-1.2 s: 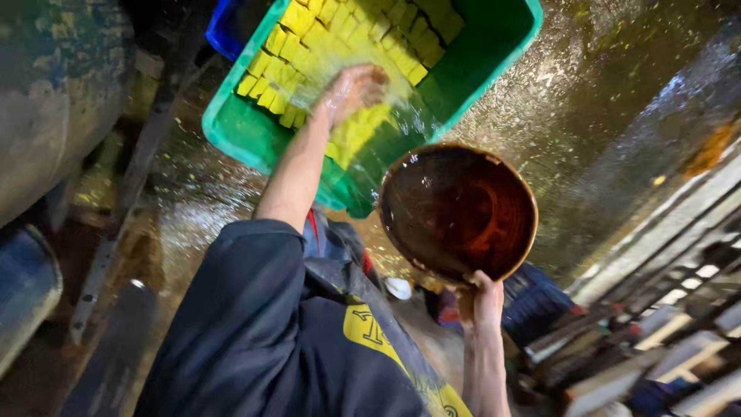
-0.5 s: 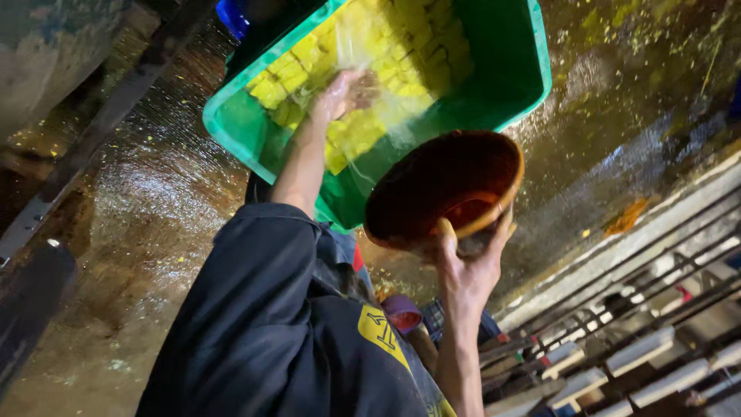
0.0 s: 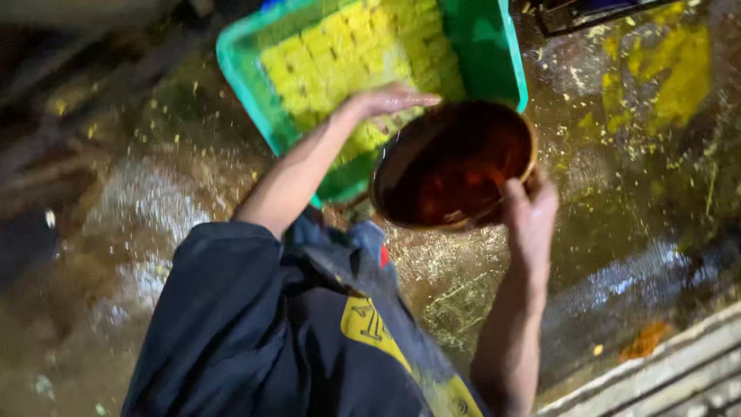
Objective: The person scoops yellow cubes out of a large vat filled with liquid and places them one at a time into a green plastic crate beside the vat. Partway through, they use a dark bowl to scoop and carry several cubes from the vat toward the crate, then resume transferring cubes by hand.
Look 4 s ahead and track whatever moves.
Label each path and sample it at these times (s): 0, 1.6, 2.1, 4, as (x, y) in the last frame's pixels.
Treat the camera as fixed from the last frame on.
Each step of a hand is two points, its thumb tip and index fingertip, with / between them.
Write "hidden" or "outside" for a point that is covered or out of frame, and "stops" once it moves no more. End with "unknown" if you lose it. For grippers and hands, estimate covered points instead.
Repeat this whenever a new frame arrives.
dark brown bowl: (454, 166) outside outside hidden
left hand: (428, 99)/(431, 101) outside outside outside
right hand: (507, 178)/(512, 154) outside outside unknown

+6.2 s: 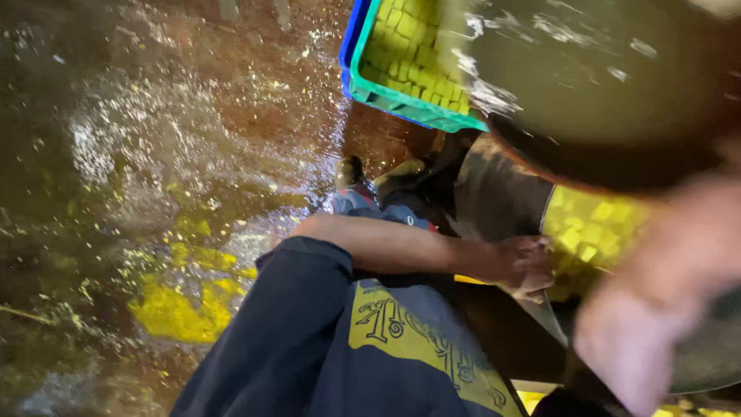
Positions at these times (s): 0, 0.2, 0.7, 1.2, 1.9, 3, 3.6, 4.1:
dark brown bowl: hidden (479, 20) (659, 234) (607, 219) (591, 216) outside (628, 225) (596, 218)
left hand: (536, 300)/(535, 283) (528, 309)/(529, 297) (549, 233)/(546, 230) (528, 185)/(548, 166) (498, 194)/(503, 185) (479, 290)/(491, 273) (557, 182)/(573, 172) (509, 160)/(510, 146)

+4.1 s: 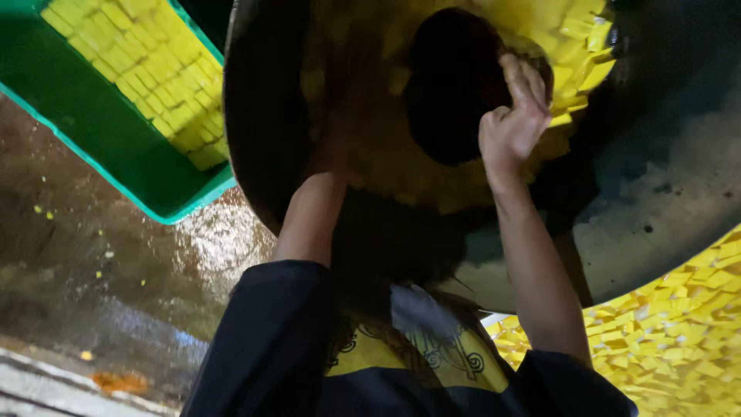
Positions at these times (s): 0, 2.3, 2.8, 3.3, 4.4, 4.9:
dark brown bowl: (469, 87) hidden (532, 148) (443, 114) (459, 79) (16, 315)
left hand: (379, 60)/(369, 43) (136, 183)/(105, 163) (270, 46)/(262, 32) (383, 88)/(374, 79) (420, 199)/(407, 184) (372, 252)/(354, 232)

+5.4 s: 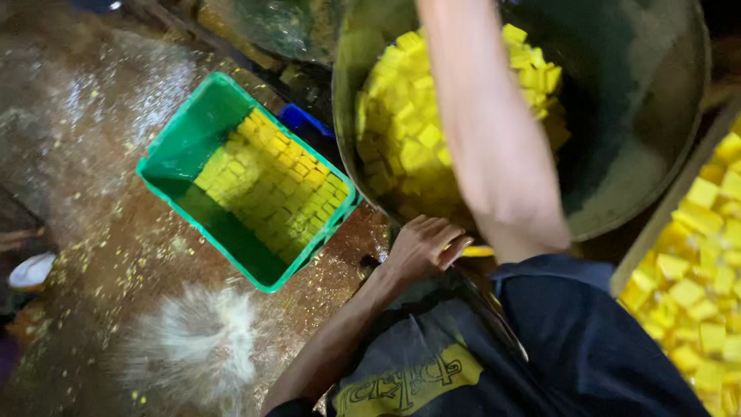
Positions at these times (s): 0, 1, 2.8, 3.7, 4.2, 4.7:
left hand: (466, 240)/(459, 232) (497, 136)/(507, 121) (445, 153)/(444, 149) unknown
right hand: (457, 31)/(442, 10) (677, 215)/(680, 195) (470, 139)/(471, 141) (470, 152)/(475, 134) (435, 127)/(434, 113) (436, 121)/(424, 103)

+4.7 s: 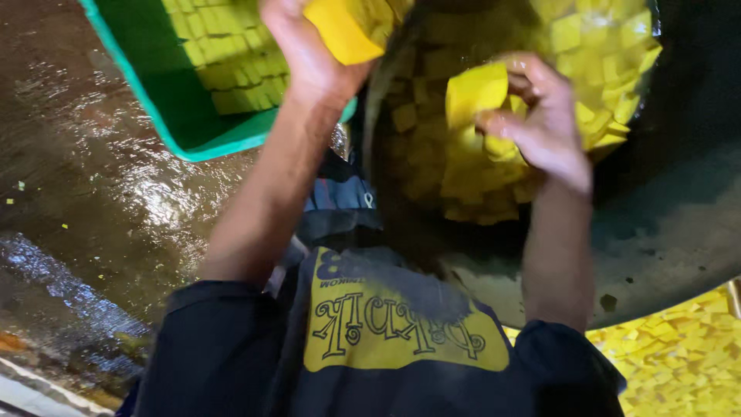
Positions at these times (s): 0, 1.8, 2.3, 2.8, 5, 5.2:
stack of yellow cubes: (351, 25) (243, 105) stops
stack of yellow cubes: hidden hidden hidden hidden outside (363, 31)
handful of yellow cubes: hidden hidden hidden hidden (547, 64) (402, 109)
left hand: outside (469, 126)/(476, 113) (447, 130)/(453, 123) (502, 137)/(523, 120) outside (329, 10)/outside
right hand: (480, 118)/(490, 76) (487, 158)/(491, 142) (492, 134)/(491, 128) (502, 97)/(506, 98) (555, 54)/(545, 33) (389, 124)/(401, 84)

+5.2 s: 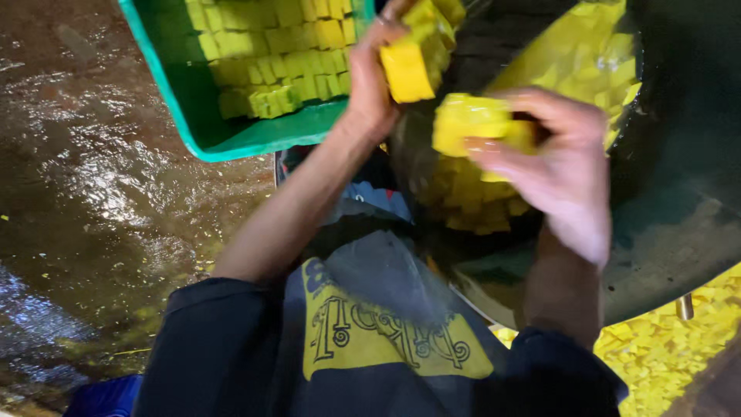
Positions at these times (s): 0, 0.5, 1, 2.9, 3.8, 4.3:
stack of yellow cubes: (419, 52) (358, 106) (324, 94) hidden hidden hidden
handful of yellow cubes: (480, 131) (350, 136) (327, 105) hidden hidden hidden
left hand: (395, 31)/outside (355, 90)/(379, 71) (294, 45)/(303, 47) (505, 96)/(498, 90) (519, 88)/(515, 83) (504, 76)/(500, 74)
right hand: (467, 142)/(481, 110) (332, 148)/(361, 51) (323, 107)/(348, 67) (511, 120)/(509, 120) (620, 105)/(646, 52) (578, 111)/(594, 98)

